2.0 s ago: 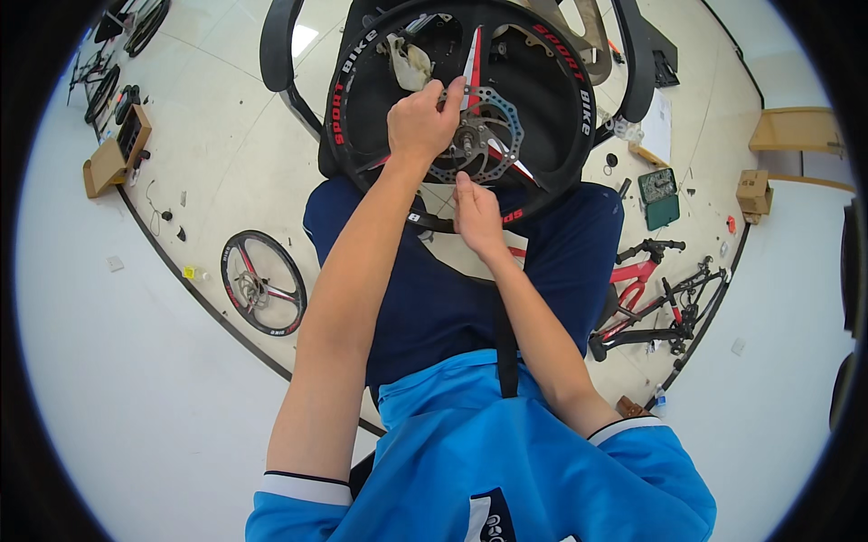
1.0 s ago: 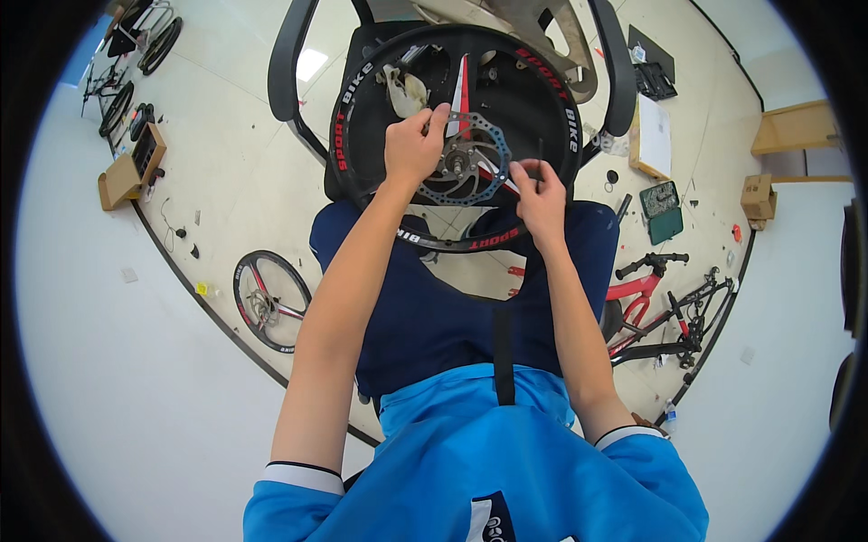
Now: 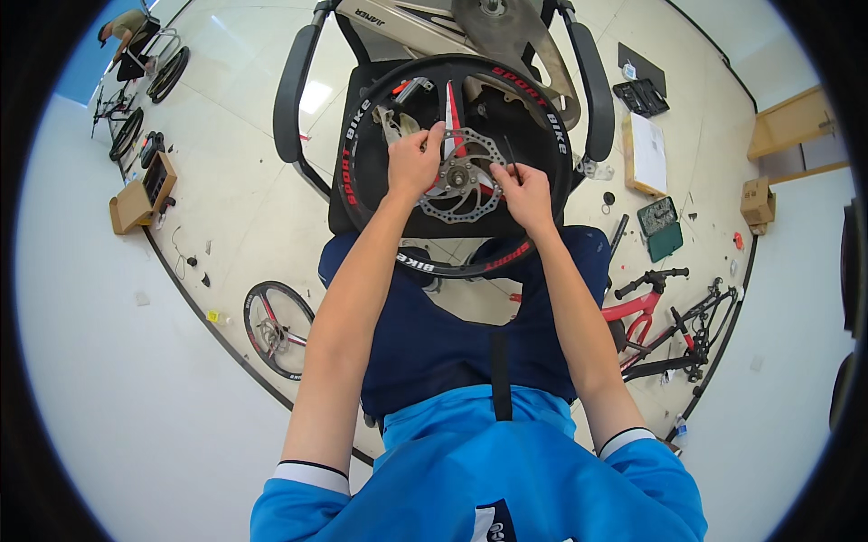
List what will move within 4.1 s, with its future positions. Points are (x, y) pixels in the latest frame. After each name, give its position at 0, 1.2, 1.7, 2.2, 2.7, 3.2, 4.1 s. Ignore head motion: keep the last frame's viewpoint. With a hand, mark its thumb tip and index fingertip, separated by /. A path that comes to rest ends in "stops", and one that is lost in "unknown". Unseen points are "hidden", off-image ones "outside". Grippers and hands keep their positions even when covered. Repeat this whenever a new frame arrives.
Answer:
black L-shaped hex key: (513, 160) (503, 196) (489, 207) (486, 212) (477, 209) (471, 215) (472, 227)
left hand: (443, 125)/(429, 145) (472, 218)/(465, 209) (479, 202)/(480, 191) (479, 218)/(478, 200) (479, 219)/(473, 210) (470, 238)/(468, 231) (474, 245)/(471, 240)
right hand: (491, 167)/(503, 184) (485, 193)/(485, 181) (484, 196)/(482, 184) (482, 200)/(472, 184) (470, 198)/(468, 182) (467, 205)/(473, 196) (462, 217)/(471, 210)

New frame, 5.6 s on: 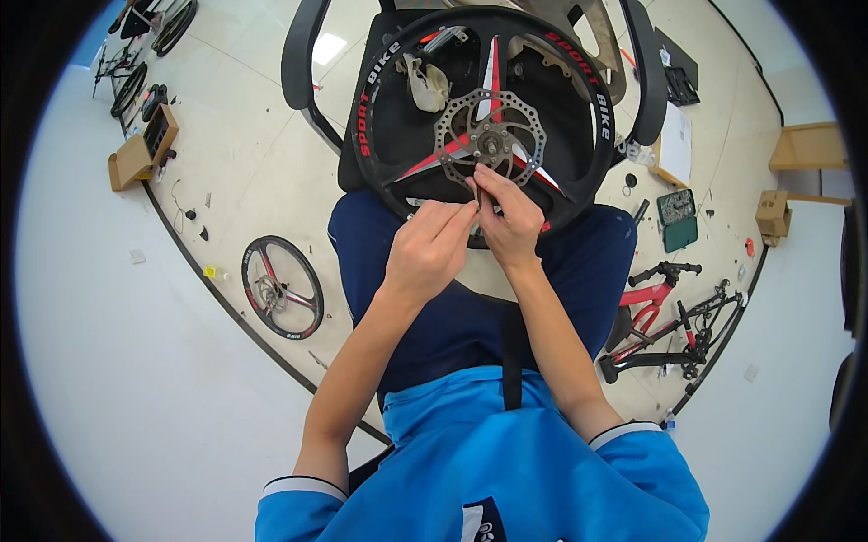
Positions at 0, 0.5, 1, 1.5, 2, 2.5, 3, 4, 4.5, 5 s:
black L-shaped hex key: (477, 194) (478, 193) (482, 175) (478, 168) (463, 161) (469, 172) (470, 164) hidden hidden hidden
left hand: (468, 219)/(472, 204) (470, 212)/(473, 198) (465, 207)/(485, 190) (474, 174)/(463, 169) (475, 159)/(465, 166) (472, 178)/(465, 175) (474, 175)/(466, 170) (465, 180)/(495, 155) (478, 195)/(506, 170) (500, 186)/(507, 162)
right hand: (477, 183)/(480, 174) (479, 181)/(481, 171) (480, 175)/(487, 168) (473, 167)/(481, 161) (466, 167)/(477, 165) (462, 167)/(476, 163) (466, 168)/(475, 159) (473, 154)/(469, 140) (490, 155)/(497, 139) (484, 153)/(497, 141)

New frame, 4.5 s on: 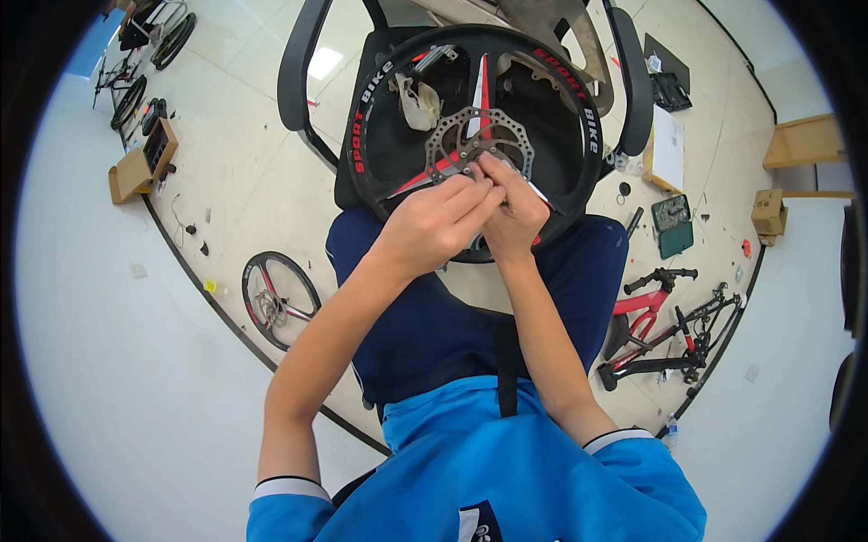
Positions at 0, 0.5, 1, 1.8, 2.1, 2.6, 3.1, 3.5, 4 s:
left hand: (468, 212)/(493, 187) (488, 203)/(494, 179) (480, 187)/(488, 168) (473, 211)/(476, 205) (498, 221)/(502, 210) (498, 214)/(509, 201) (511, 207)/(514, 190) (507, 202)/(507, 187) (477, 196)/(495, 188)
right hand: (479, 172)/(485, 157) (473, 170)/(486, 158) (476, 167)/(485, 154) (482, 170)/(488, 154) (502, 178)/(506, 165) stops

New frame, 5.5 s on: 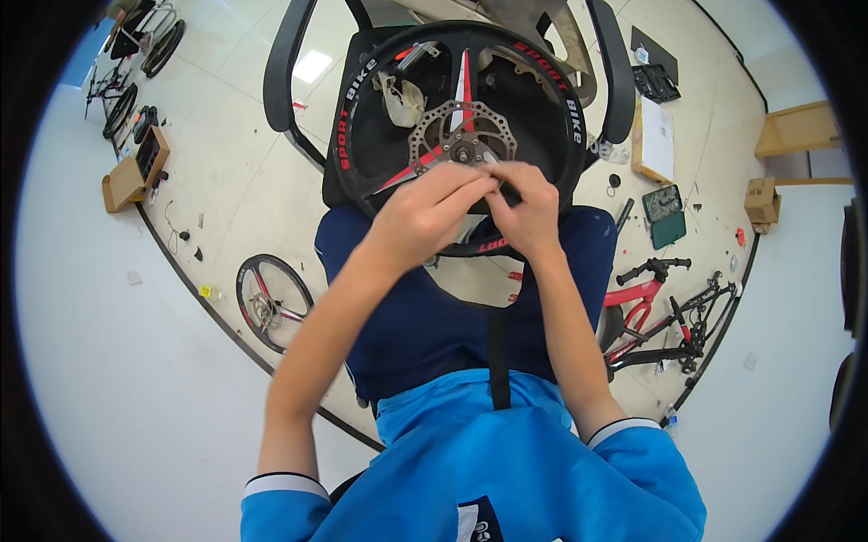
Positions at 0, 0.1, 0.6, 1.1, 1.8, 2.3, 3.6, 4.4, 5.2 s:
black L-shaped hex key: hidden hidden (512, 205) (494, 170) (498, 158) hidden hidden hidden hidden
left hand: (467, 196)/(484, 184) (459, 233)/(472, 223) (483, 209)/(480, 198) (474, 177)/(471, 168) (450, 107)/(437, 103) (454, 108)/(440, 115) stops
right hand: (485, 186)/(484, 172) (484, 233)/(480, 226) (513, 201)/(512, 202) (500, 175)/(501, 176) (506, 163)/(506, 158) (500, 148)/(496, 145) (494, 171)/(501, 164) stops

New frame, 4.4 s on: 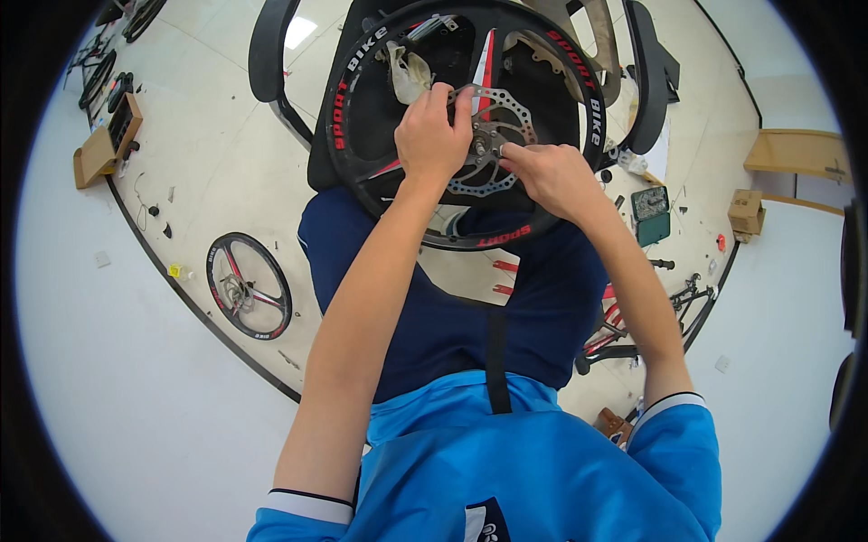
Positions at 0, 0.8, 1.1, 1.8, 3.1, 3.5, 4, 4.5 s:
black L-shaped hex key: hidden hidden hidden hidden (607, 204) (617, 206) (628, 201) (613, 205)
right hand: (506, 164)/(517, 159) (513, 161)/(521, 160) (505, 151)/(517, 149) (509, 147)/(516, 135) (653, 174)/(638, 184) (646, 202)/(642, 192) (644, 221)/(647, 199) (616, 206)/(634, 193)

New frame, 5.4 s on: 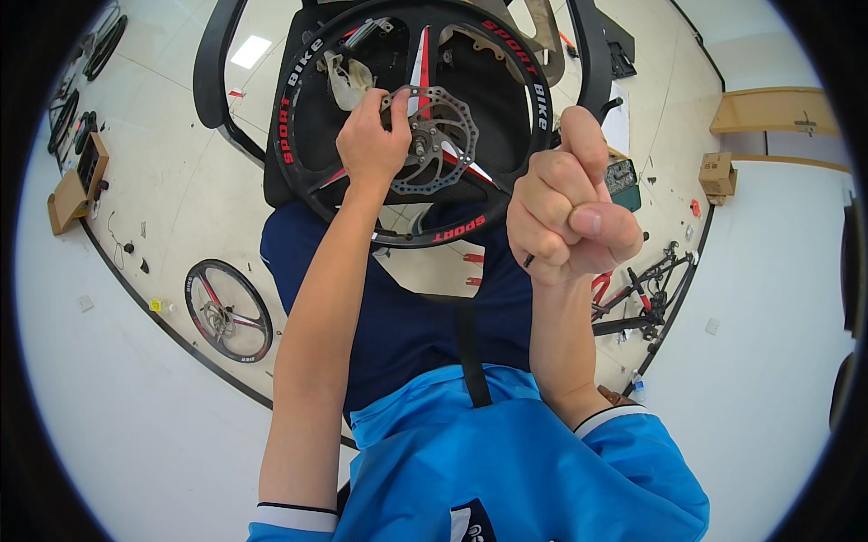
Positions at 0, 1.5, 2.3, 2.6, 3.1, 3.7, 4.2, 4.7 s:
black L-shaped hex key: (570, 176) (627, 184) (627, 189) (585, 189) (471, 187) (478, 175) (525, 157) (501, 134)
left hand: (406, 93)/(388, 101) (522, 244)/(542, 208) (524, 257)/(543, 214) (526, 203)/(512, 205) (393, 140)/(456, 147) (400, 120)/(436, 132) (359, 214)/(399, 220) (352, 237)/(385, 246)
right hand: (579, 227)/(594, 176) (606, 266)/(630, 211) (601, 267)/(627, 212) (573, 274)/(583, 222) (475, 255)/(475, 221) (469, 234)/(456, 188) (527, 160)/(534, 164) (495, 137)/(503, 145)

